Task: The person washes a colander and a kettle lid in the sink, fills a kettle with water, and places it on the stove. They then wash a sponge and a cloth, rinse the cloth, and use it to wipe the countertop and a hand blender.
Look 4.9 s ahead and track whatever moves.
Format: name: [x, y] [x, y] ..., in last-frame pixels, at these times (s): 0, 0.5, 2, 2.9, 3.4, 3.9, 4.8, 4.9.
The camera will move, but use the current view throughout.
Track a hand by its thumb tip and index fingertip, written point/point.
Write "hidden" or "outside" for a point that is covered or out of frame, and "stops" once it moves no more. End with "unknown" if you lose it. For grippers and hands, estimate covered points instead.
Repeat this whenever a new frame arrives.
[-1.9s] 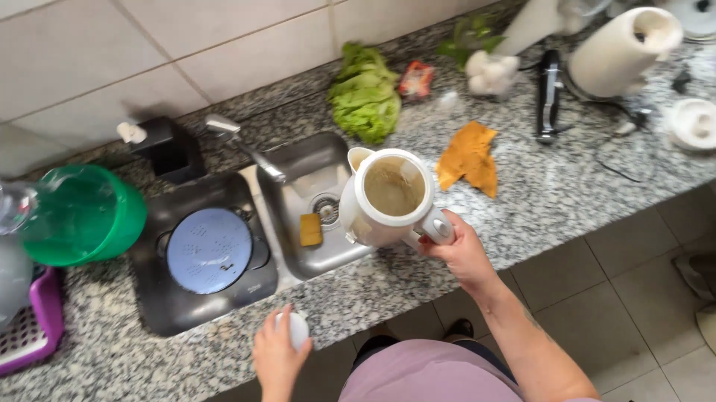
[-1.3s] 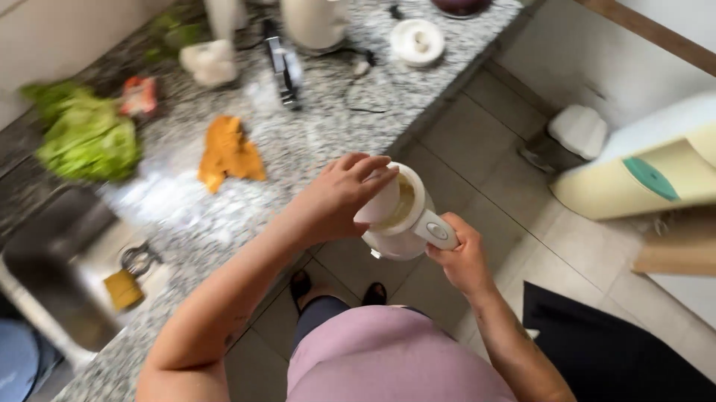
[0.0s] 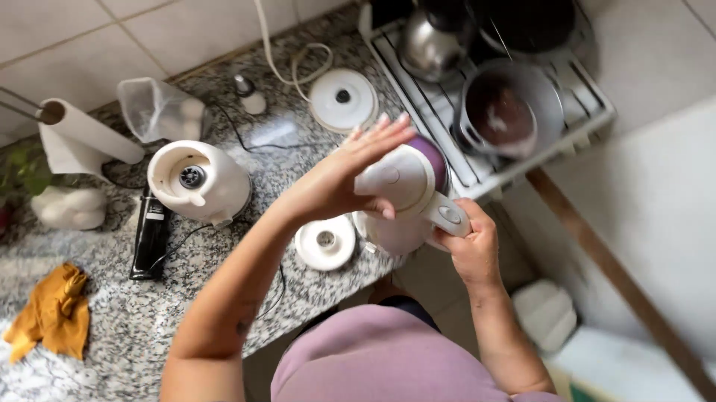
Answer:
white electric kettle: [399, 201] [359, 66] [336, 92] hidden hidden hidden hidden hidden
small white kettle lid: [394, 179] [358, 39] [338, 53] hidden hidden hidden hidden hidden
round white blender lid with center hole: [326, 240] [326, 240] [323, 242] outside outside outside outside outside
left hand: [390, 220]/[403, 132] [310, 298]/[302, 285] [306, 396]/[296, 380] outside outside outside outside outside
right hand: [433, 230]/[442, 214] [396, 92]/[407, 77] [320, 261]/[306, 246] outside outside outside outside outside

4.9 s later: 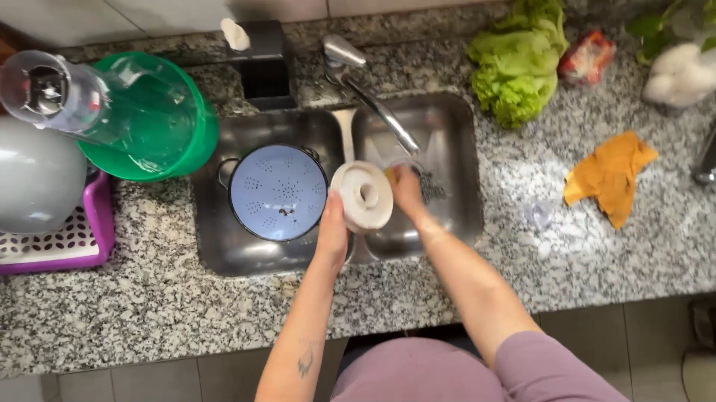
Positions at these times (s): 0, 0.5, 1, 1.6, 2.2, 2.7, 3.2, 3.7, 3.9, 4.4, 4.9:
round white blender lid with center hole: [361, 195] [416, 155] [400, 162] [394, 157] [392, 159] [407, 172] [408, 176] [392, 159] [403, 171] [408, 165] [415, 165]
yellow sponge: [390, 175] [398, 166] [385, 165] [406, 171] [397, 185] [408, 164] [419, 142] [394, 171] [422, 155] [425, 151] [429, 146]
left hand: [338, 189]/[342, 183] [387, 146]/[401, 156] [372, 153]/[387, 157] [363, 149]/[384, 143] [384, 141]/[390, 157] [388, 157]/[382, 153] [396, 145]/[401, 146] [371, 138]/[382, 141] [380, 143]/[391, 147] [396, 136]/[398, 140] [409, 160]/[416, 157]
right hand: [384, 178]/[396, 176] [400, 167]/[402, 164] [387, 177]/[386, 178] [409, 177]/[413, 176] [396, 161]/[395, 161] [432, 137]/[421, 146] [412, 150]/[417, 141] [398, 185]/[396, 184] [421, 165]/[418, 165] [419, 175]/[419, 171] [438, 136]/[437, 136]

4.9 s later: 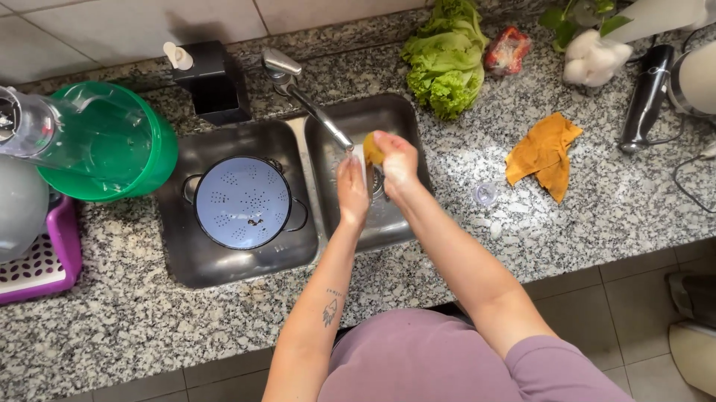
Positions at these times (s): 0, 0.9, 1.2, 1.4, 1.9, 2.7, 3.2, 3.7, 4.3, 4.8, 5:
round white blender lid with center hole: [358, 165] [344, 174] [339, 156] [339, 163] [345, 182] [345, 167] [345, 158] [321, 177] [109, 152] [128, 161] [128, 161]
yellow sponge: [371, 148] [361, 177] [358, 187] [359, 183] [353, 177] hidden hidden [368, 186] stops
left hand: [350, 161]/[359, 159] [344, 166]/[341, 164] [345, 166]/[339, 162] [340, 157]/[335, 153] [338, 171]/[337, 170] [359, 165]/[353, 159] [335, 162]/[332, 157] [336, 202]/[328, 179] [108, 173]/[71, 166] [242, 163]/[233, 159] [358, 179]/[360, 170]
right hand: [376, 137]/[376, 138] [341, 188]/[355, 181] [343, 174]/[342, 174] [344, 165]/[340, 165] [354, 184]/[344, 181] [356, 154]/[356, 159] [341, 160]/[342, 155] [359, 168]/[363, 167] [385, 191]/[385, 193] [466, 169]/[472, 160] [469, 193]/[479, 179]

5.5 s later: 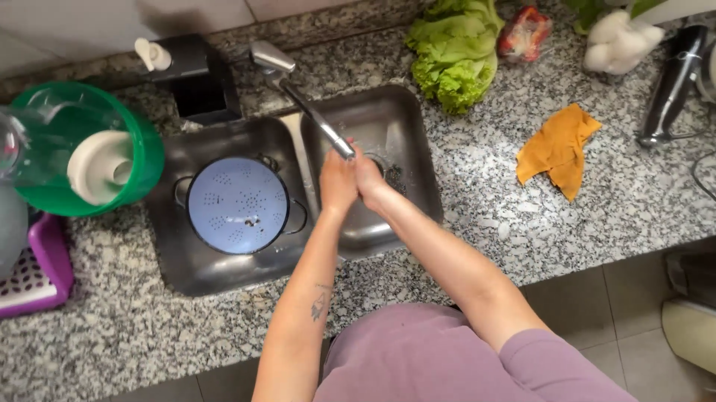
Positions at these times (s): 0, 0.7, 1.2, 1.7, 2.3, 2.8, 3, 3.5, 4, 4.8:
yellow sponge: [366, 176] [366, 176] [366, 176] [366, 176] [366, 176] [362, 196] [360, 178] [358, 194] [356, 209] [184, 110]
small clear plastic cap: [436, 184] [362, 167] [314, 165] hidden hidden hidden hidden hidden hidden hidden
steel wool scourer: [394, 176] [394, 176] [394, 176] [394, 176] hidden hidden hidden hidden hidden [243, 137]
left hand: [348, 148]/[351, 138] [344, 158]/[362, 164] [299, 176]/[287, 160] [102, 133]/[74, 120] [364, 200]/[367, 179] [365, 182]/[360, 179] [364, 152]/[366, 160] [351, 154]/[361, 179] [372, 215]/[362, 210] [161, 122]/[171, 102]
right hand: [349, 145]/[344, 147] [349, 183]/[350, 154] [353, 195]/[358, 170] [382, 193]/[381, 185] [383, 190]/[387, 189] [384, 234]/[386, 225] [383, 232]/[386, 224] [387, 229]/[389, 223] [388, 238]/[393, 230] [263, 147]/[252, 138]

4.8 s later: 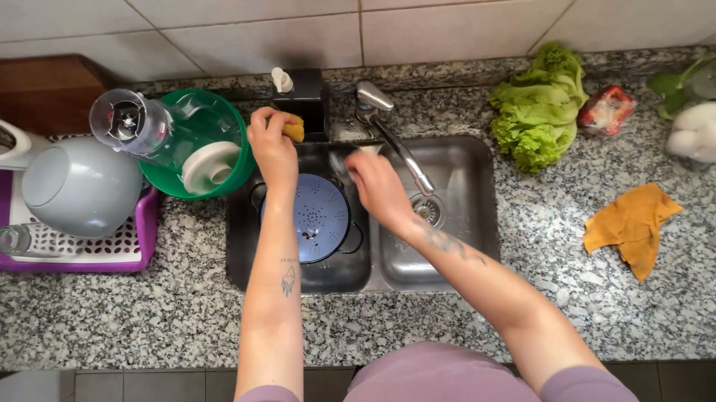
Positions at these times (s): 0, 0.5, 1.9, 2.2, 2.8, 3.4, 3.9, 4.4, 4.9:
orange cloth: [632, 227] [632, 227] [338, 181] [307, 110] [300, 118] [429, 223] [409, 187] [374, 241] [379, 256]
left hand: [275, 138]/[290, 123] [303, 136]/[294, 117] [312, 166]/[307, 154] [254, 93]/[264, 76] [258, 107]/[272, 82] [425, 219]/[422, 216] [336, 278]/[338, 271] [311, 281]/[314, 278] [314, 281]/[316, 278]
right hand: [354, 174]/[348, 165] [324, 137]/[317, 132] [341, 187]/[344, 165] [295, 103]/[311, 97] [291, 116]/[295, 110] [415, 202]/[420, 203] [396, 179]/[411, 170] [377, 256]/[361, 249] [380, 277]/[364, 274]

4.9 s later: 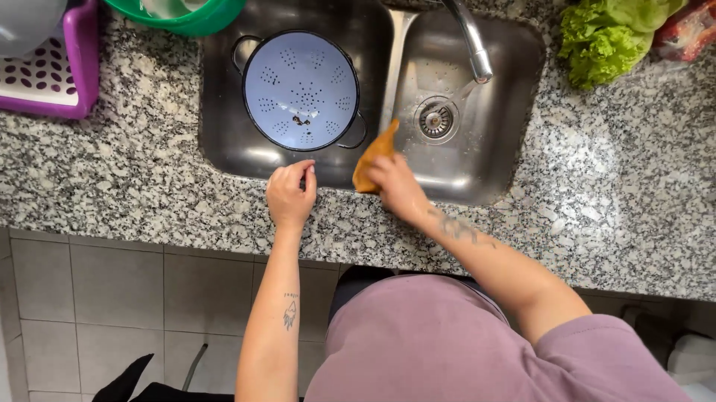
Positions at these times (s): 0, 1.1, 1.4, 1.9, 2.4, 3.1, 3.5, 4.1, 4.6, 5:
orange cloth: [375, 160] [407, 182] [398, 136] [459, 183] [428, 95] [421, 99] [495, 172] [502, 177] [423, 81] [436, 58]
right hand: [385, 177]/[368, 171] [415, 196]/[405, 190] [404, 113]/[401, 112] [438, 190]/[436, 179] [416, 119]/[413, 101] [400, 125]/[405, 104] [456, 195]/[465, 194] [460, 200]/[468, 196] [421, 95]/[418, 91] [424, 75]/[441, 51]

